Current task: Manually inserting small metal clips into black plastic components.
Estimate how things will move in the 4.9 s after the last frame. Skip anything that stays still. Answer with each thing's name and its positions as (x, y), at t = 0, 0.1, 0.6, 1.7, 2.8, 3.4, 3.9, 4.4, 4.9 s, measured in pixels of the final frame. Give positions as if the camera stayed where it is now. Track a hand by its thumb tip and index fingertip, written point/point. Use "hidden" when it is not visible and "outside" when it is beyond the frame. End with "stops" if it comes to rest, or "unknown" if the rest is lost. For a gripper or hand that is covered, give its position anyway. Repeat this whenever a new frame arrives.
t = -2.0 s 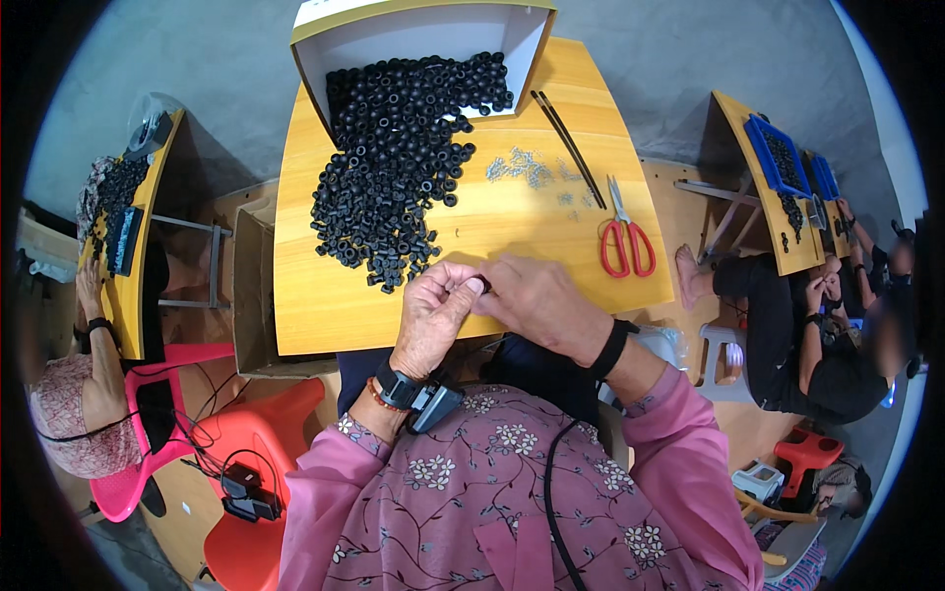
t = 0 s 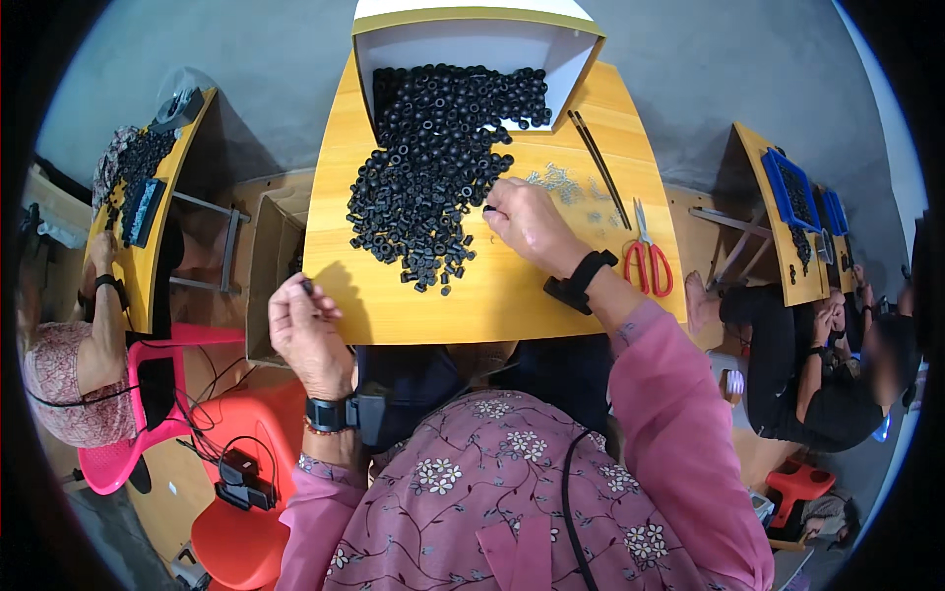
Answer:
round black plastic component: (307, 285) (271, 292) hidden hidden hidden hidden hidden hidden hidden
round black plastic component: (489, 210) (492, 215) (498, 273) (507, 303) (498, 294) (497, 291) (497, 296) (507, 308) (497, 296)
small black plastic insert: hidden hidden hidden hidden hidden hidden hidden (468, 249) (518, 269)
small metal clip: hidden hidden hidden hidden hidden (503, 288) (505, 298) (506, 307) (497, 295)
left hand: (292, 286)/(300, 278) (261, 296)/(263, 282) (321, 272)/(312, 256) (506, 310)/(497, 306) (499, 299)/(493, 294) (498, 296)/(491, 291) (501, 304)/(496, 297) (504, 315)/(501, 304) (499, 305)/(495, 295)
right hand: (491, 214)/(497, 207) (496, 219)/(502, 212) (505, 278)/(498, 271) (551, 215)/(544, 204) (524, 291)/(526, 282) (515, 301)/(512, 286) (520, 305)/(510, 296) (480, 262)/(475, 249) (519, 277)/(516, 266)

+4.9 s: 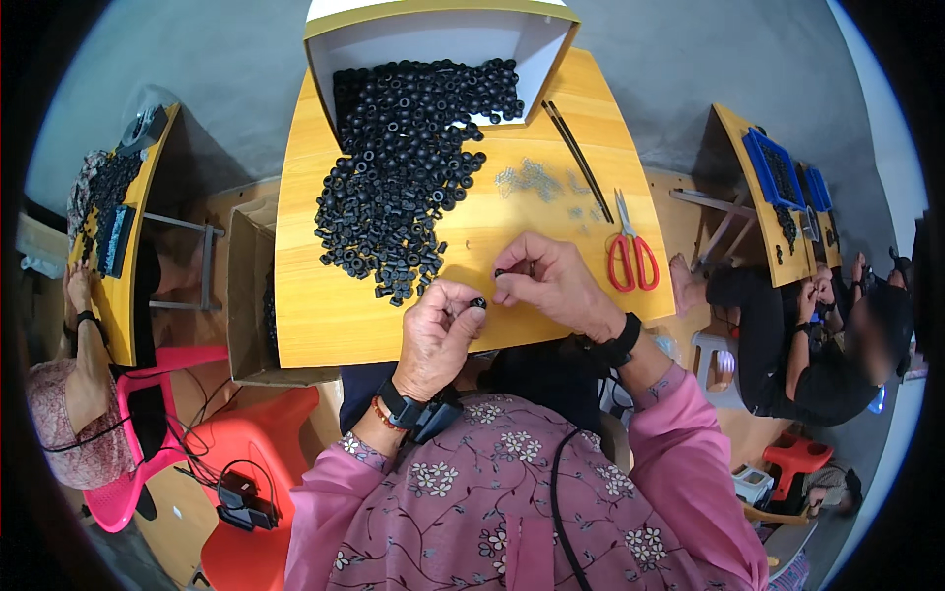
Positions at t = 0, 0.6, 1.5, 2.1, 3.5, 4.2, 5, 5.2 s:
small black plastic insert: (499, 273) (496, 290) (483, 296) stops
right hand: (500, 282)/(496, 271) (506, 297)/(497, 286) (491, 299)/(481, 292) (500, 301)/(487, 291) stops

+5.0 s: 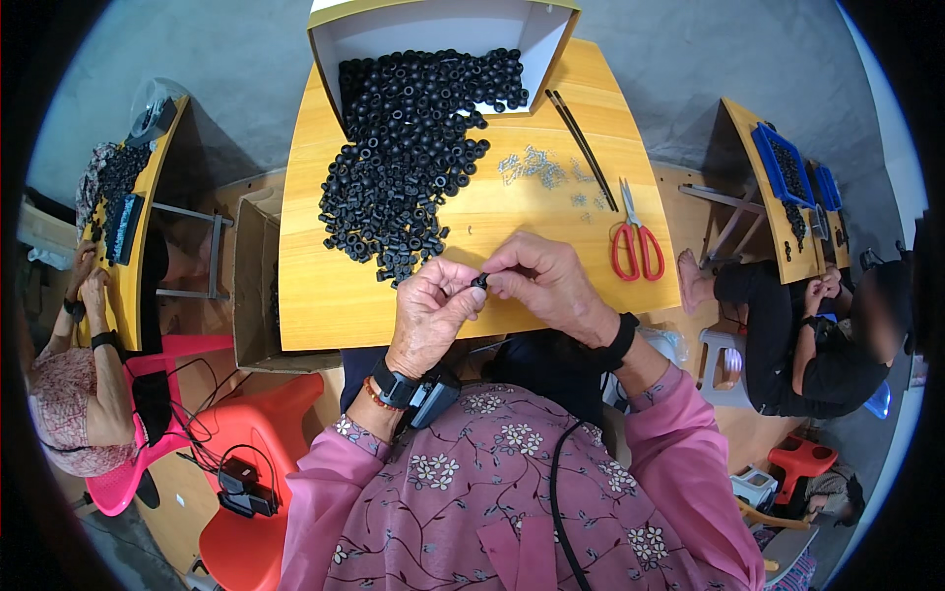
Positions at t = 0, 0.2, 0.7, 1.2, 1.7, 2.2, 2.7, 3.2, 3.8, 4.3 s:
left hand: (479, 292)/(475, 278) (479, 291)/(475, 279) (481, 292)/(478, 285) (480, 293)/(478, 288) (470, 286)/(469, 279) (473, 284)/(471, 279) (478, 286)/(478, 292) stops
right hand: (494, 283)/(488, 273) (494, 283)/(490, 275) (494, 289)/(492, 281) (497, 291)/(487, 285) (489, 297)/(474, 268) (477, 303)/(485, 284) (484, 307)/(491, 279) (495, 304)/(502, 287) (484, 304)/(491, 285) (481, 307)/(488, 292)

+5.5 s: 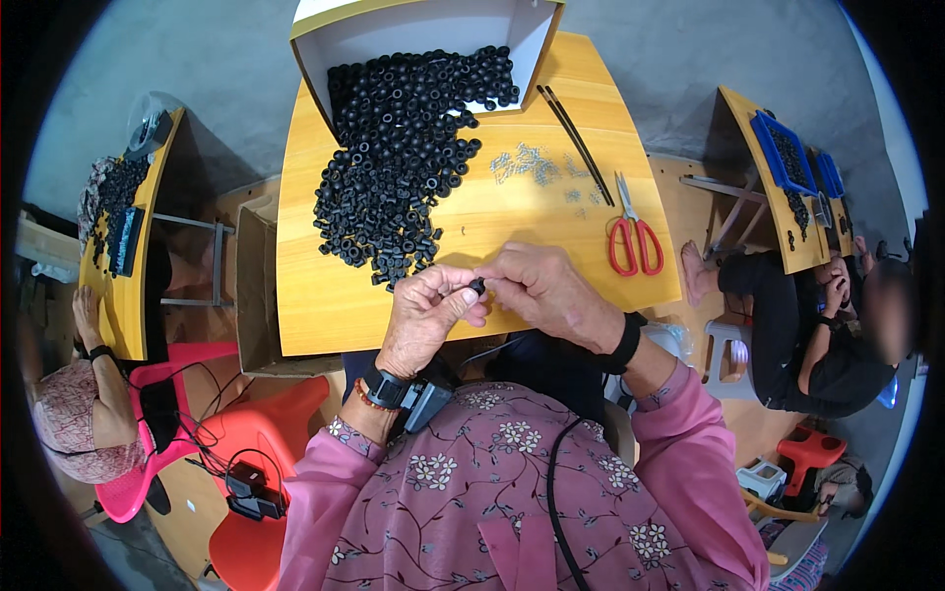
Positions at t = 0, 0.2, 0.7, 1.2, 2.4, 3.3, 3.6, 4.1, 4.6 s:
round black plastic component: (477, 287) (475, 282) (474, 283) hidden (479, 279) (474, 276) (472, 275) (462, 335) (232, 309)
left hand: (474, 291)/(479, 280) (472, 287)/(474, 277) (471, 286)/(472, 281) (473, 284)/(475, 281) (470, 277)/(474, 278) (479, 286)/(479, 290) (470, 279)/(473, 281) (455, 337)/(452, 331) (234, 310)/(227, 310)
right hand: (495, 285)/(491, 283) (492, 283)/(483, 275) (501, 302)/(496, 288) (491, 300)/(491, 288) (480, 301)/(495, 281) (482, 312)/(491, 294) (478, 309)/(477, 272) (491, 269)/(487, 253) (430, 262)/(416, 241)

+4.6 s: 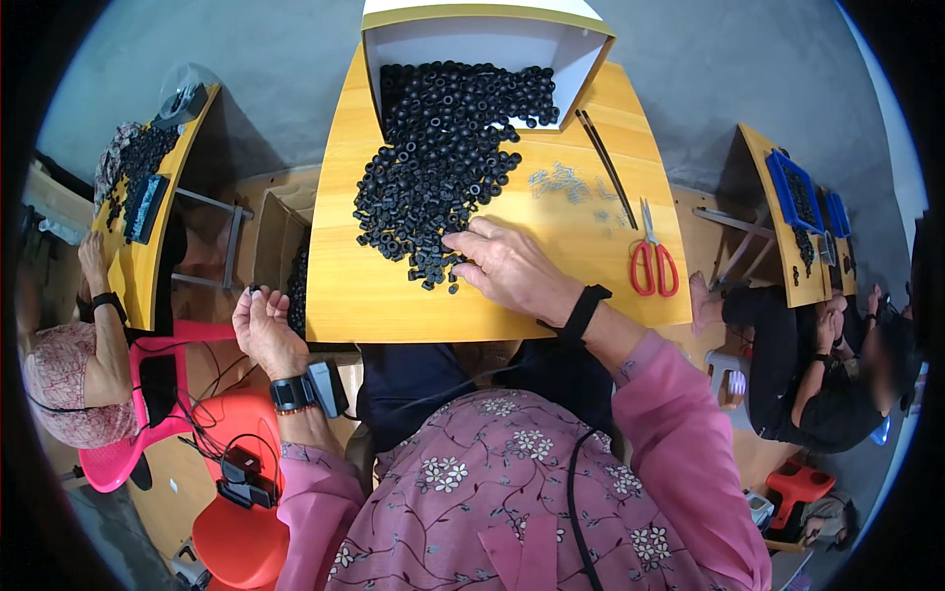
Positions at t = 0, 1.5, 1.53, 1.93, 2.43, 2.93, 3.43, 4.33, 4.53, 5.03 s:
round black plastic component: hidden (519, 277) (519, 276) (509, 267) (492, 281) (502, 284) (509, 291) (518, 298) (516, 291) (513, 289)
small metal clip: hidden hidden hidden hidden hidden hidden hidden hidden (552, 239) (520, 284)
left hand: (256, 291)/(248, 290) (456, 272)/(439, 251) (457, 269)/(440, 249) (456, 279)/(444, 265) (486, 291)/(487, 274) (497, 291)/(495, 282) (514, 301)/(508, 291) (518, 312)/(520, 296) (515, 303)/(517, 285) (516, 298)/(511, 286)
right hand: (466, 264)/(455, 243) (526, 285)/(529, 273) (525, 286)/(528, 274) (520, 277)/(520, 265) (505, 292)/(500, 276) (515, 293)/(509, 277) (534, 296)/(532, 287) (561, 232)/(560, 227) (559, 245)/(554, 243) (531, 285)/(524, 283)

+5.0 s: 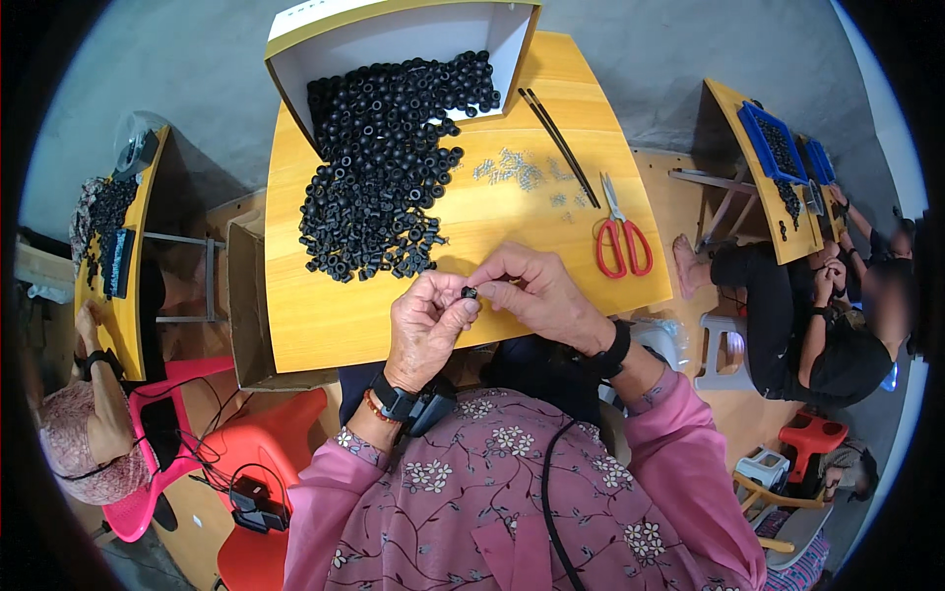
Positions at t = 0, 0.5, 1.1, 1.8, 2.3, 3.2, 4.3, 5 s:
small black plastic insert: hidden hidden hidden hidden hidden (489, 270) (470, 284) (470, 289)
right hand: (483, 288)/(476, 286) (486, 285)/(481, 280) (478, 292)/(471, 284) (481, 253)/(480, 245) (456, 243)/(461, 234) (497, 272)/(486, 262) (477, 290)/(470, 280) (479, 290)/(474, 284)

